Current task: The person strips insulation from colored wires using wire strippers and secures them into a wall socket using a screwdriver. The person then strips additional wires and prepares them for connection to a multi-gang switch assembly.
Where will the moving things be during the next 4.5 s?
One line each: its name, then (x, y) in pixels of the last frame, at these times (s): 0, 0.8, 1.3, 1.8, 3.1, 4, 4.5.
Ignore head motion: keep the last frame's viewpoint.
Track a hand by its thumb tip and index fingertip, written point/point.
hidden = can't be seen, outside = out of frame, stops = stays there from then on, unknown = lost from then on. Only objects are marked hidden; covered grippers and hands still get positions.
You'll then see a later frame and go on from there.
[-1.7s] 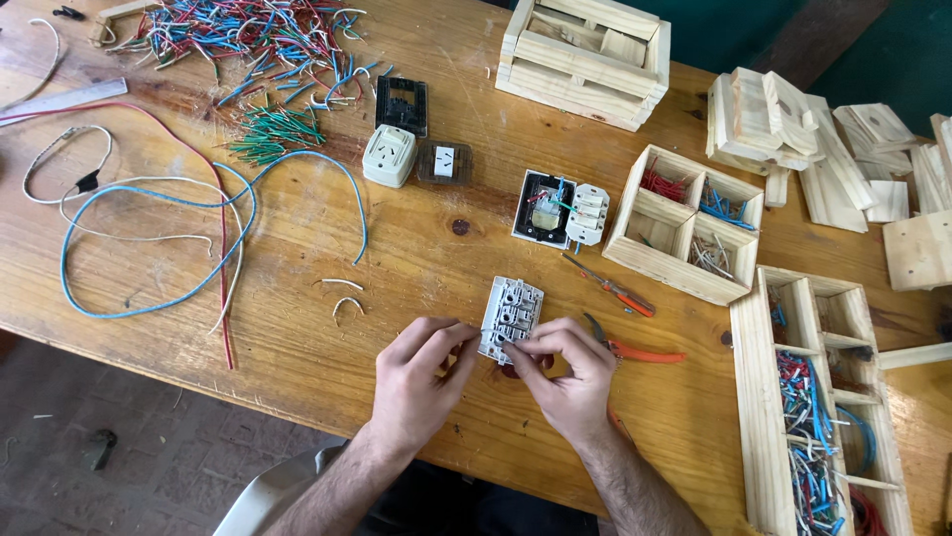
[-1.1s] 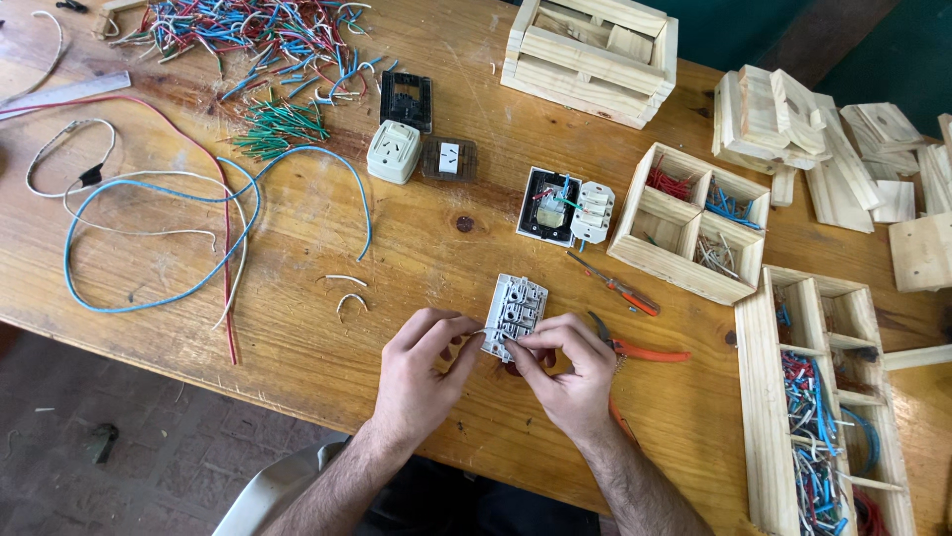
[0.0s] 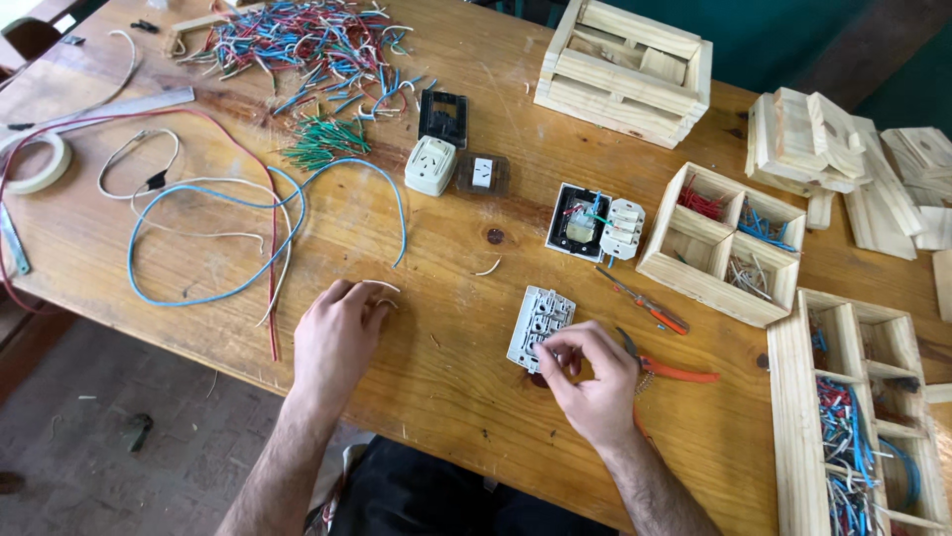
orange-handled cutters: (649, 368) (649, 368) (649, 368) (649, 368) (638, 381) (525, 340) (492, 330)
short white wire, bent: (385, 302) (531, 352) (535, 366) (538, 352) (508, 352) (430, 308) (427, 304)
left hand: (384, 309)/(383, 292) (529, 361)/(527, 357) (512, 374)/(520, 348) (522, 363)/(522, 350) (513, 358)/(505, 354) (446, 306)/(443, 312) (444, 309)/(449, 308)
right hand: (537, 343)/(545, 352) (534, 359)/(538, 348) (542, 352)/(536, 356) (550, 344)/(550, 334) (618, 412)/(660, 342) (533, 357)/(530, 312) (509, 352)/(499, 304)

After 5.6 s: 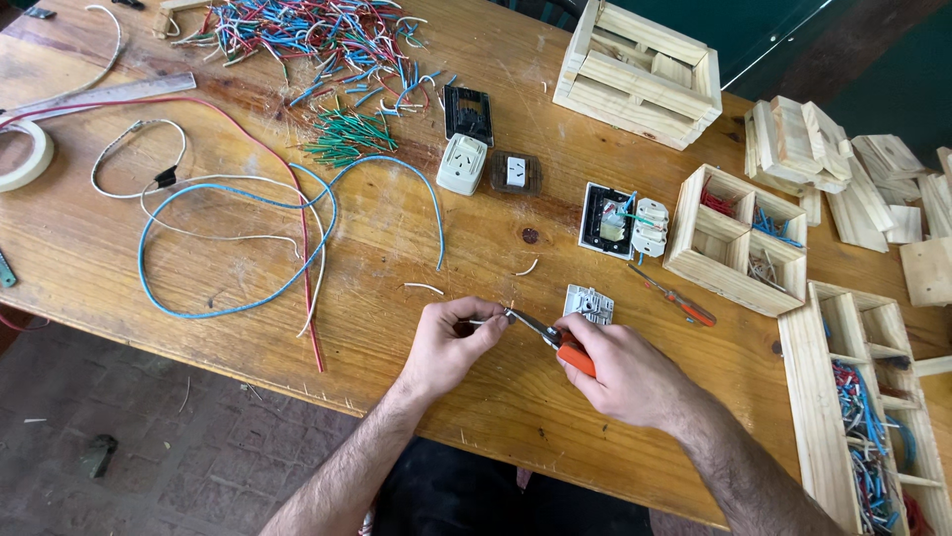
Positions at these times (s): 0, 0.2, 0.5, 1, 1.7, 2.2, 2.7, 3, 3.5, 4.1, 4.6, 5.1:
right hand: (565, 361)/(558, 339) (566, 364)/(564, 345) (569, 363)/(564, 339) (563, 371)/(540, 327) (560, 369)/(535, 313) (557, 369)/(531, 323) (561, 366)/(533, 324) (564, 370)/(538, 327) (563, 367)/(534, 318) (563, 365)/(542, 320) (566, 358)/(550, 310) (569, 360)/(549, 314)

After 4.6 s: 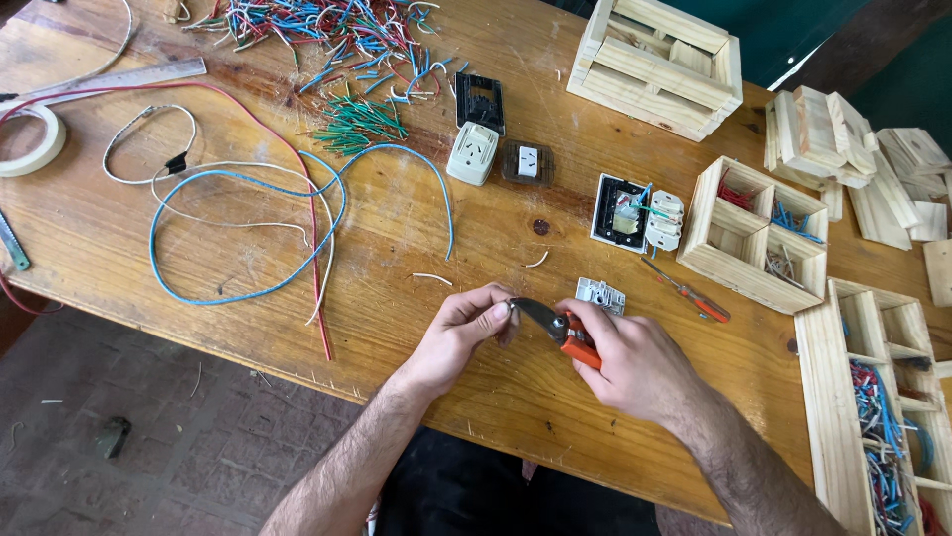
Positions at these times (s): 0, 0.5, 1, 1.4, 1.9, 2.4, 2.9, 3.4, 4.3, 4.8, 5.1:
orange-handled cutters: (567, 335) (579, 335) (575, 343) (574, 342) (570, 343) (573, 339) (572, 340) (559, 341) (548, 339) stops
left hand: (506, 306)/(516, 321) (510, 309)/(521, 319) (512, 308)/(523, 320) (517, 312)/(526, 322) (517, 312)/(520, 318) (518, 311)/(518, 312) (514, 307)/(517, 303) (508, 300)/(508, 299) (513, 310)/(519, 308) (515, 309)/(522, 311) (518, 307)/(527, 311)
right hand: (576, 353)/(561, 304) (580, 355)/(560, 308) (576, 362)/(555, 324) (579, 363)/(559, 329) (576, 363)/(557, 323) (583, 363)/(564, 325) (579, 358)/(561, 323) (564, 363)/(549, 323) (560, 359)/(544, 301) (552, 351)/(543, 299) (552, 353)/(544, 292)

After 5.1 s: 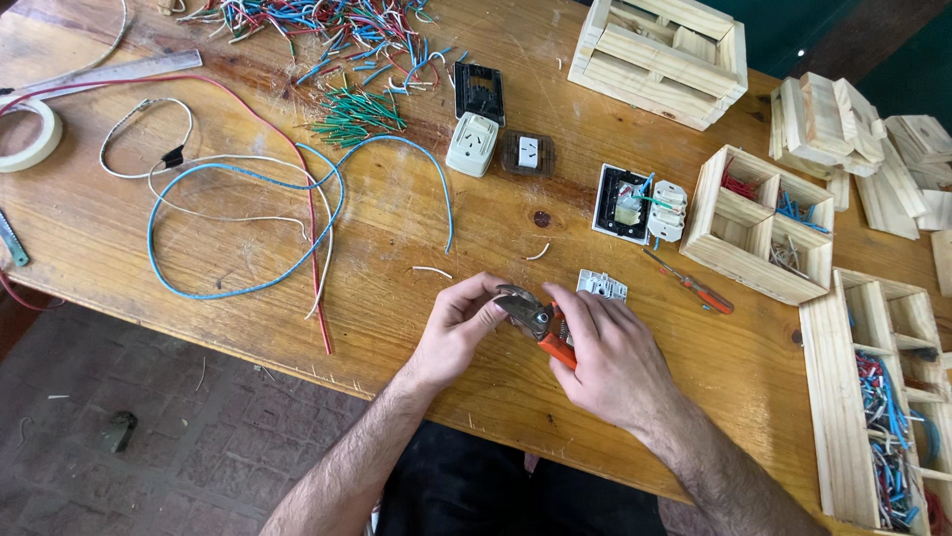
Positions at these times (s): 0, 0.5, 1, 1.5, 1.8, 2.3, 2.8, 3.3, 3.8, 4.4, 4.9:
orange-handled cutters: (546, 329) (552, 329) (555, 332) (575, 320) (569, 328) (570, 342) (562, 340) (551, 344) (545, 347) (538, 345) (533, 340)
left hand: (518, 299)/(527, 304) (507, 298)/(521, 312) (509, 305)/(519, 320) (506, 298)/(517, 311) (510, 299)/(520, 304) (491, 290)/(486, 281) (499, 299)/(491, 285) (517, 306)/(511, 301) (511, 310)/(506, 303) (505, 304)/(503, 315) (503, 308)/(499, 307)
right hand: (553, 346)/(545, 285) (561, 339)/(554, 287) (574, 335)/(564, 301) (575, 340)/(568, 280) (574, 348)/(561, 293) (555, 365)/(557, 337) (547, 357)/(540, 341) (544, 363)/(545, 336) (548, 372)/(547, 331) (538, 370)/(539, 317) (539, 366)/(542, 310)

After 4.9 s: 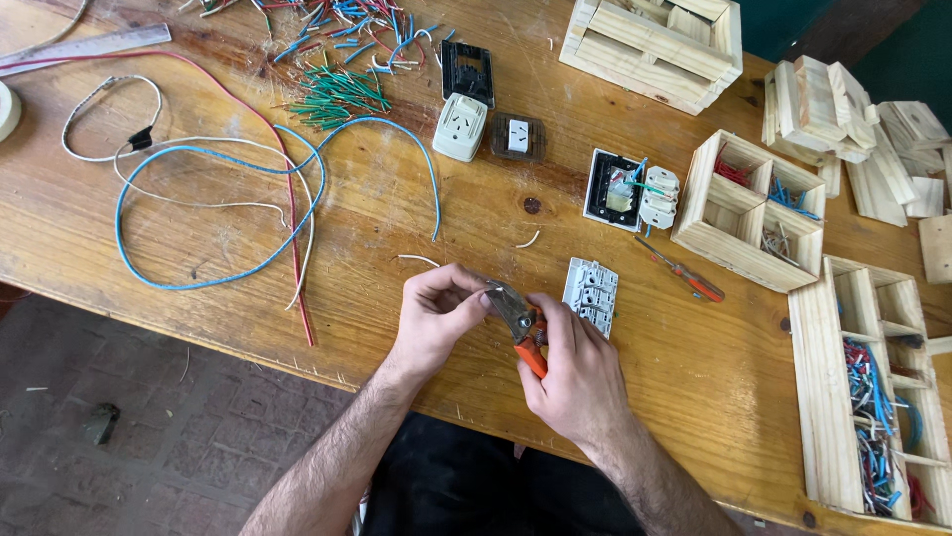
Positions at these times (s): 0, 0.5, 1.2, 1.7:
orange-handled cutters: (524, 331) (531, 333) (547, 325) (546, 333)
left hand: (493, 298)/(489, 297) (496, 301)/(496, 298) (501, 295)/(504, 292) (490, 287)/(495, 279)

